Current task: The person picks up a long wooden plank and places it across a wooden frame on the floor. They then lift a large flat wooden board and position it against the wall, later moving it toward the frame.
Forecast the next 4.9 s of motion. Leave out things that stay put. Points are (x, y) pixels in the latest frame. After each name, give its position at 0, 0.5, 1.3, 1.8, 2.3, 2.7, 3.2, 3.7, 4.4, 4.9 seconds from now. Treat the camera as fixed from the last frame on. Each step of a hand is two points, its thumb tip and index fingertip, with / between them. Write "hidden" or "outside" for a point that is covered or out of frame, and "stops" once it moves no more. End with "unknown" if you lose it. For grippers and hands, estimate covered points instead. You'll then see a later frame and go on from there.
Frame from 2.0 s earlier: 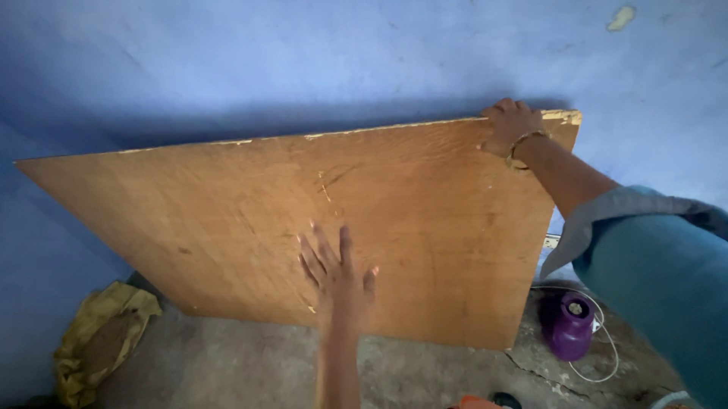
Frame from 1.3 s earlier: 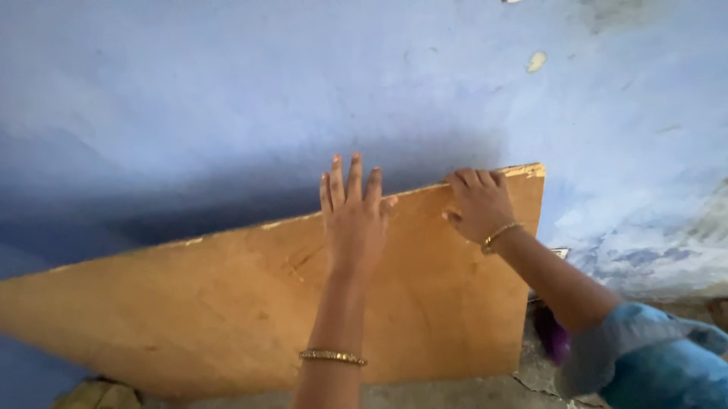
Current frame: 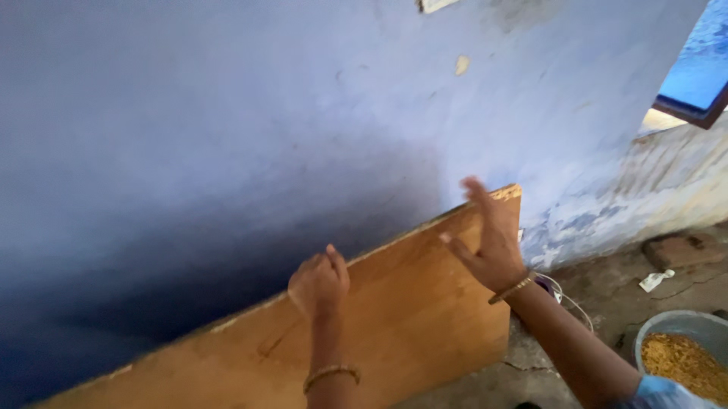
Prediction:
large brown plywood board: (293, 364) (307, 360) (300, 403) (300, 408) outside outside outside outside outside outside
left hand: (329, 247)/(330, 271) (334, 256)/(333, 281) (338, 276)/(339, 298) (342, 297)/(345, 315) (351, 312)/(354, 332) (352, 325)/(355, 345) (353, 324)/(356, 345) (355, 340)/(361, 361) (343, 357)/(352, 360) (348, 384)/(359, 387)
right hand: (448, 234)/(475, 182) (527, 212)/(545, 189) (536, 211)/(521, 218) (553, 220)/(540, 222) (580, 241)/(565, 248) (590, 253)/(569, 253) (591, 254)/(567, 259) (591, 264)/(568, 273) (599, 287)/(582, 301) (614, 303)/(588, 310)

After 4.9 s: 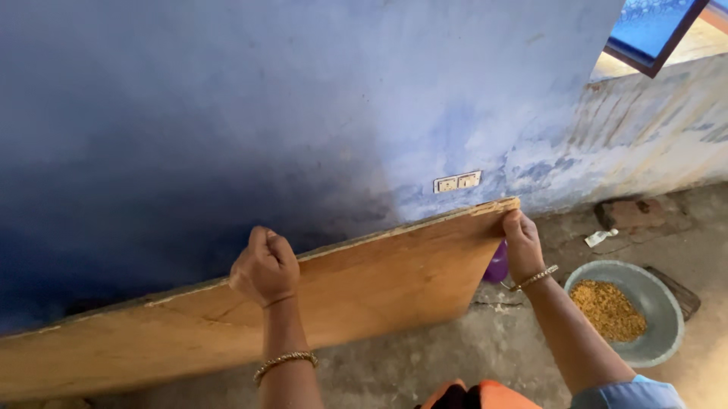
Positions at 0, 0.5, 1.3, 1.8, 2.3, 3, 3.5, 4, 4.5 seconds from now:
large brown plywood board: (256, 329) (242, 351) (227, 403) outside outside outside outside outside outside
left hand: (264, 237)/(275, 243) (264, 258)/(272, 260) (266, 326)/(272, 333) (255, 368)/(269, 371) (264, 373)/(270, 379) (266, 389)/(275, 393) (271, 397)/(277, 396) outside outside
right hand: (515, 211)/(496, 219) (537, 223)/(516, 239) (582, 292)/(579, 297) (607, 333)/(596, 330) (623, 341)/(590, 342) (619, 354)/(581, 364) (605, 369)/(565, 355) (613, 403)/(569, 382) outside/(570, 395)

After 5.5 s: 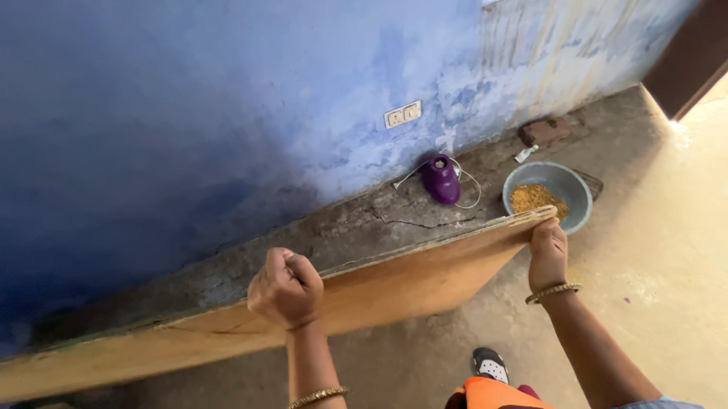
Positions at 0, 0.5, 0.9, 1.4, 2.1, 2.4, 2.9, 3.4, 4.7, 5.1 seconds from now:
large brown plywood board: (259, 329) (260, 352) (258, 366) (260, 379) (276, 405) outside outside outside outside outside
left hand: (283, 255)/(292, 260) (287, 271)/(295, 276) (291, 283)/(298, 289) (291, 293)/(299, 298) (297, 288)/(302, 308) (295, 315)/(308, 336) (293, 308)/(299, 323) (302, 326)/(317, 354) outside outside
right hand: (553, 219)/(533, 235) (569, 241)/(550, 257) (578, 252)/(554, 270) (579, 254)/(554, 270) (574, 285)/(539, 275) (589, 310)/(548, 297) (581, 295)/(545, 281) (606, 284)/(578, 295) outside outside

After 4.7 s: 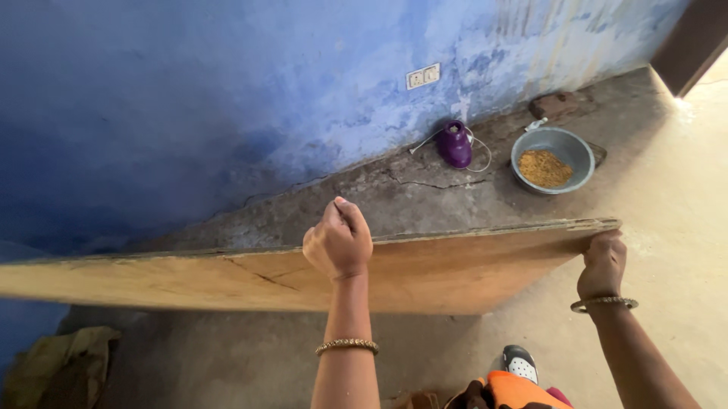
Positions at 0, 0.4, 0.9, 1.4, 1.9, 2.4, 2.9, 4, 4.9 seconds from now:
large brown plywood board: (298, 284) (297, 279) (299, 277) (304, 267) (313, 251) (340, 222) (335, 203) (286, 198) (287, 205)
left hand: (339, 198)/(351, 221) (342, 187)/(352, 209) (342, 181)/(353, 204) (342, 171)/(354, 196) (343, 162)/(353, 185) (346, 141)/(352, 162) (348, 123)/(354, 145) (354, 98)/(358, 115) (359, 103)/(366, 124)
right hand: (617, 227)/(595, 254) (612, 221)/(588, 239) (606, 216)/(609, 194) (563, 210)/(577, 187) (561, 197)/(576, 176) (569, 165)/(568, 148) (566, 144)/(569, 129) (378, 117)/(394, 129) (380, 115)/(400, 128)

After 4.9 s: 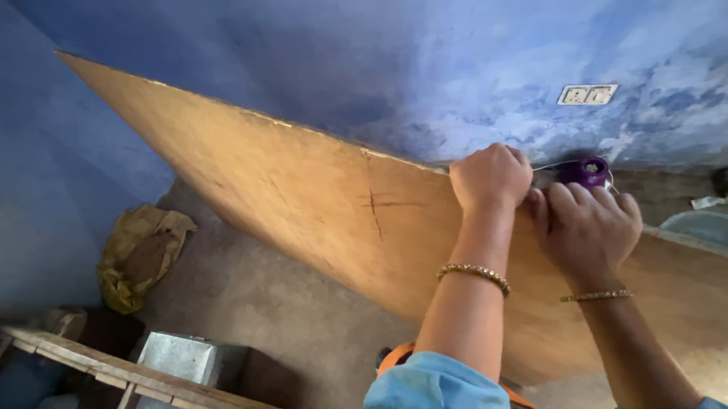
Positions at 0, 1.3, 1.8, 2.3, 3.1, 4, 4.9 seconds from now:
large brown plywood board: (370, 241) (340, 205) (329, 188) (324, 185) (250, 189) (226, 164) (188, 144)
left hand: (510, 149)/(505, 177) (318, 115)/(312, 111) (322, 107)/(317, 100) (325, 107)/(325, 98) (234, 95)/(229, 67) (191, 72)/(202, 86) (177, 78)/(181, 56)
right hand: (538, 189)/(557, 217) (605, 174)/(600, 191) unknown

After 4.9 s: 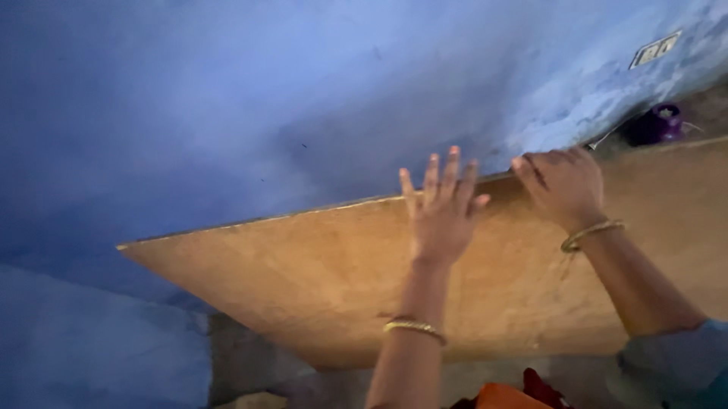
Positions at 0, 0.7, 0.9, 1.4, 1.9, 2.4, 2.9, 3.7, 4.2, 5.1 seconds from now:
large brown plywood board: (535, 284) (477, 284) (471, 287) (461, 269) (443, 261) (382, 283) (324, 308) (285, 346) (299, 346) (205, 379)
left hand: (483, 195)/(467, 162) (310, 218)/(305, 220) (310, 220)/(303, 222) (308, 212)/(306, 216) (314, 199)/(311, 203) (303, 216)/(303, 209) (170, 271)/(129, 254) (89, 273)/(115, 285) (80, 288)/(104, 301) (60, 311)/(87, 312)
right hand: (514, 160)/(525, 168) (538, 160)/(550, 174) (550, 165)/(565, 179) (550, 160)/(553, 176) (514, 147)/(513, 147) (296, 220)/(302, 203) (284, 230)/(293, 223) (284, 263)/(295, 263) (289, 282)/(293, 278) (156, 323)/(164, 296)

